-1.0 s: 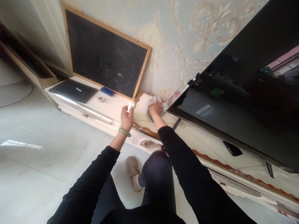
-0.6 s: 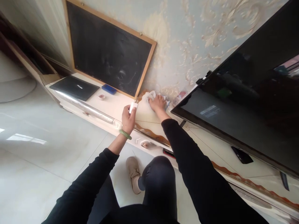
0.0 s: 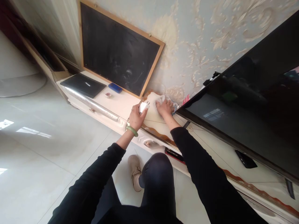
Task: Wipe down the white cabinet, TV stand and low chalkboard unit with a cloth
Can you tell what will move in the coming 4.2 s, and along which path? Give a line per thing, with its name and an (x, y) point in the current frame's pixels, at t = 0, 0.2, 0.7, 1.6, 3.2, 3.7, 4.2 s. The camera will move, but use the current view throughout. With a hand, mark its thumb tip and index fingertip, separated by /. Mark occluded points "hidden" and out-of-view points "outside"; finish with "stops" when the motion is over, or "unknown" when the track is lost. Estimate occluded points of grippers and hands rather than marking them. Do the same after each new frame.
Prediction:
grey-white cleaning cloth: (164, 103) (165, 102) (157, 101) (164, 104) (144, 108) (138, 105) (190, 147)
right hand: (157, 101)/(166, 100) (157, 100)/(165, 98) (152, 104)/(156, 98) (158, 104)/(166, 101) (140, 110)/(141, 101) (131, 108)/(133, 100) (185, 154)/(183, 141)

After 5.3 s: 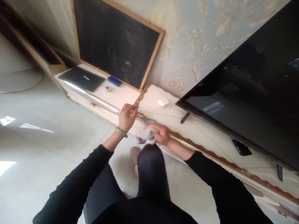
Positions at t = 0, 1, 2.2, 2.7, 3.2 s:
grey-white cleaning cloth: (147, 133) (161, 101) (169, 111) (165, 103) (166, 117)
white charger with cable: (163, 102) (155, 103) (153, 101) (153, 100) (152, 98)
left hand: (135, 108)/(137, 108) (160, 109)/(153, 101) (152, 105)/(150, 98) (152, 106)/(150, 98) (154, 103)/(149, 97)
right hand: (155, 131)/(145, 128) (164, 95)/(162, 95) (166, 108)/(161, 105) (165, 104)/(159, 101) (164, 116)/(164, 110)

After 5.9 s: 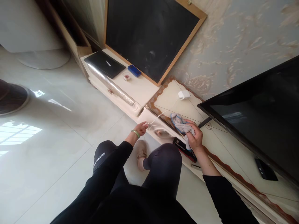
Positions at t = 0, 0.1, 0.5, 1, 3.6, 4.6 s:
grey-white cleaning cloth: (182, 126) (182, 126) (181, 124) (181, 124) (151, 124) hidden
right hand: (186, 131)/(183, 126) (185, 130)/(183, 126) (185, 130)/(182, 126) (185, 130)/(182, 125) (156, 113)/(149, 117) unknown

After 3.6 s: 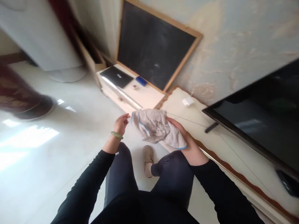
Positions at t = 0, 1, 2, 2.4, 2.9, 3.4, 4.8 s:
grey-white cleaning cloth: (156, 128) hidden (135, 97) (136, 94) (137, 94) (136, 94) (146, 103)
left hand: (125, 115)/(130, 114) (126, 132)/(126, 126) (131, 95)/(129, 89) (135, 93)/(134, 85) (132, 91)/(134, 86) (133, 90)/(134, 85) (133, 89)/(134, 88)

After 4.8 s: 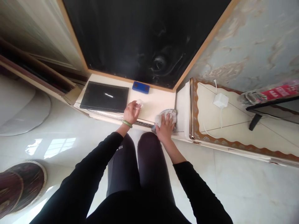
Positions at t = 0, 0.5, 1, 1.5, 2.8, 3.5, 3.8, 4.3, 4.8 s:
grey-white cleaning cloth: (166, 119) (158, 109) (158, 108) (157, 108) (156, 110) stops
blue chalkboard eraser: (141, 87) (141, 87) (141, 87) (141, 87) (140, 78) (169, 44) (153, 74) (156, 74) (198, 76)
small clear box with pink contents: (138, 105) (137, 108) (135, 108) (134, 107) (116, 96) hidden hidden hidden hidden
left hand: (139, 107)/(137, 102) (140, 109)/(136, 102) (138, 110)/(134, 102) (138, 108)/(134, 102) (121, 103)/(109, 88) (130, 98)/(121, 83) stops
right hand: (156, 123)/(163, 114) (147, 111)/(150, 103) (146, 112)/(149, 103) (148, 112)/(149, 104) (145, 83)/(148, 74) (165, 60)/(171, 47) (161, 76)/(159, 67) (158, 80)/(159, 73) (203, 79)/(193, 78)

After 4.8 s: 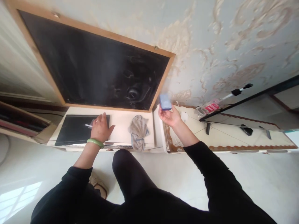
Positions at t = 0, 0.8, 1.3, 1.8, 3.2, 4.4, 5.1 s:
grey-white cleaning cloth: (138, 132) (138, 132) (134, 128) (138, 130) (123, 127) (82, 120) (94, 138)
blue chalkboard eraser: (165, 102) (175, 113) stops
small clear box with pink contents: hidden (100, 125) (97, 124) (98, 127) (103, 128) hidden (26, 141)
black notebook: (82, 129) (82, 129) (82, 129) (82, 129) (91, 136) hidden (13, 172)
left hand: (113, 125)/(104, 113) (104, 124)/(93, 113) (97, 123)/(82, 111) (77, 136)/(73, 136) (69, 141)/(70, 146) unknown
right hand: (169, 104)/(161, 104) (175, 115)/(165, 112) (128, 135)/(125, 127) (130, 130)/(130, 122) (114, 129)/(112, 122) (75, 127)/(71, 119) (97, 148)/(87, 148)

